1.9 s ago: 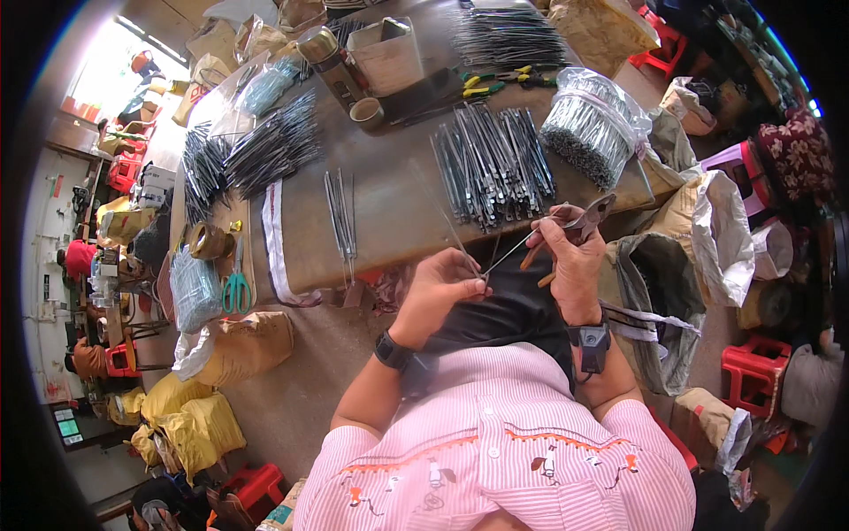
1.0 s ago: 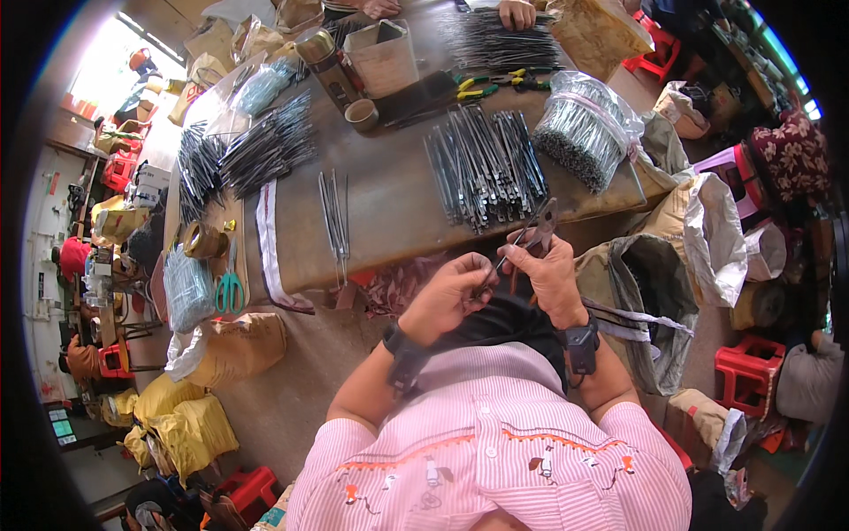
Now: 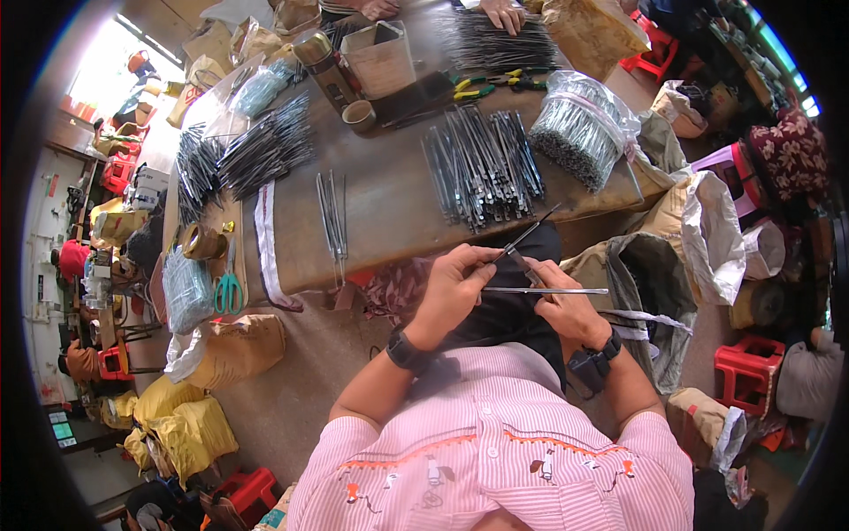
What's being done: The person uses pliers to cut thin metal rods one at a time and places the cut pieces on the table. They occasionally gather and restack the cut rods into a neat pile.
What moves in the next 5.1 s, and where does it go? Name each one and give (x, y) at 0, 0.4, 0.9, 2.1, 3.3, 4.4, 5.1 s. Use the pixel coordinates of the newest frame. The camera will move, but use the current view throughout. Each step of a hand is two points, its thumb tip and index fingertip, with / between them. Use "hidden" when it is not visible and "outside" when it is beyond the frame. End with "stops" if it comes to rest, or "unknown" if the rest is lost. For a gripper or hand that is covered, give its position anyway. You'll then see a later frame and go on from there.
brown-handled pliers: (533, 275) (529, 272) (516, 260) (526, 263) (540, 259) (624, 184) (610, 201)
flat metal strip: (544, 291) (542, 283) (448, 235) (334, 215) hidden hidden hidden
thin metal rod: (525, 235) (521, 237) (445, 234) hidden hidden hidden hidden
left hand: (492, 269)/(502, 252) (493, 273)/(500, 260) (431, 256)/(429, 243) outside (422, 194)/(417, 194) (418, 228)/(417, 223) (426, 250)/(428, 239)
right hand: (542, 300)/(528, 263) (542, 293)/(535, 279) (527, 284)/(519, 265) (528, 292)/(514, 283) (536, 290)/(526, 281) (604, 176)/(608, 179) (614, 179)/(611, 180)

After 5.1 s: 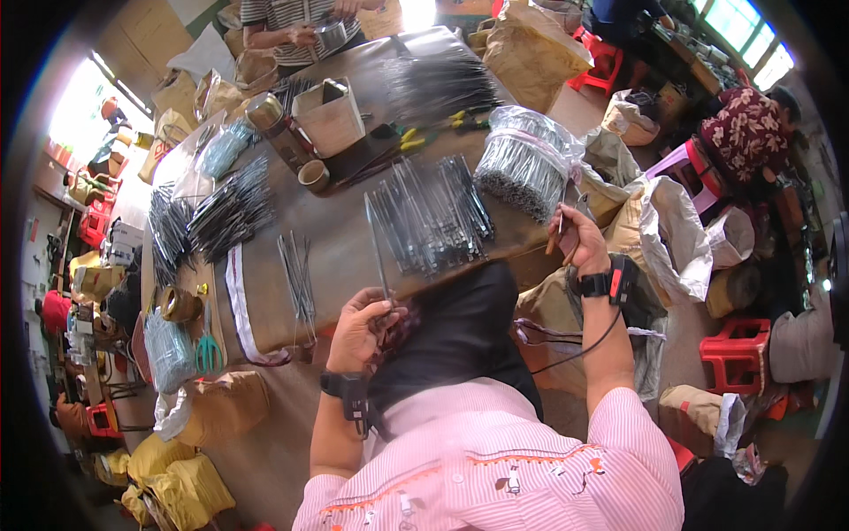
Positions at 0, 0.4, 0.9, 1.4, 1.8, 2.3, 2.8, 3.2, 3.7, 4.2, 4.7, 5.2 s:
brown-handled pliers: (561, 228) (530, 257) (501, 276) (512, 273) (506, 275) (509, 279) (512, 298) (501, 312) (486, 298) (481, 283) (506, 281) (577, 254)
flat metal strip: (378, 252) (430, 270) (423, 274) (446, 283) (450, 280) (476, 291) (508, 341) (513, 338) (483, 283) (299, 270) (306, 274) hidden
thin metal rod: (558, 220) (482, 283) (461, 295) (469, 306) (468, 309) (474, 299) (488, 279) (493, 277) (462, 274) (296, 277) hidden hidden
left hand: (386, 302)/(387, 291) (444, 310)/(441, 300) (444, 309)/(440, 300) (459, 335)/(465, 314) (462, 325)/(468, 315) (458, 309)/(457, 307) (454, 311)/(463, 296) (459, 314)/(468, 298) (439, 318)/(434, 298) (310, 298)/(313, 296) (386, 268)/(373, 264) (379, 265)/(378, 261)
right hand: (562, 206)/(559, 207) (507, 261)/(510, 258) (469, 287)/(473, 278) (483, 285)/(486, 278) (480, 286)/(486, 281) (496, 279)/(485, 283) (505, 339)/(488, 315) (512, 331)/(502, 311) (496, 319)/(490, 310) (488, 316)/(473, 299) (505, 315)/(489, 301) (575, 262)/(561, 253)

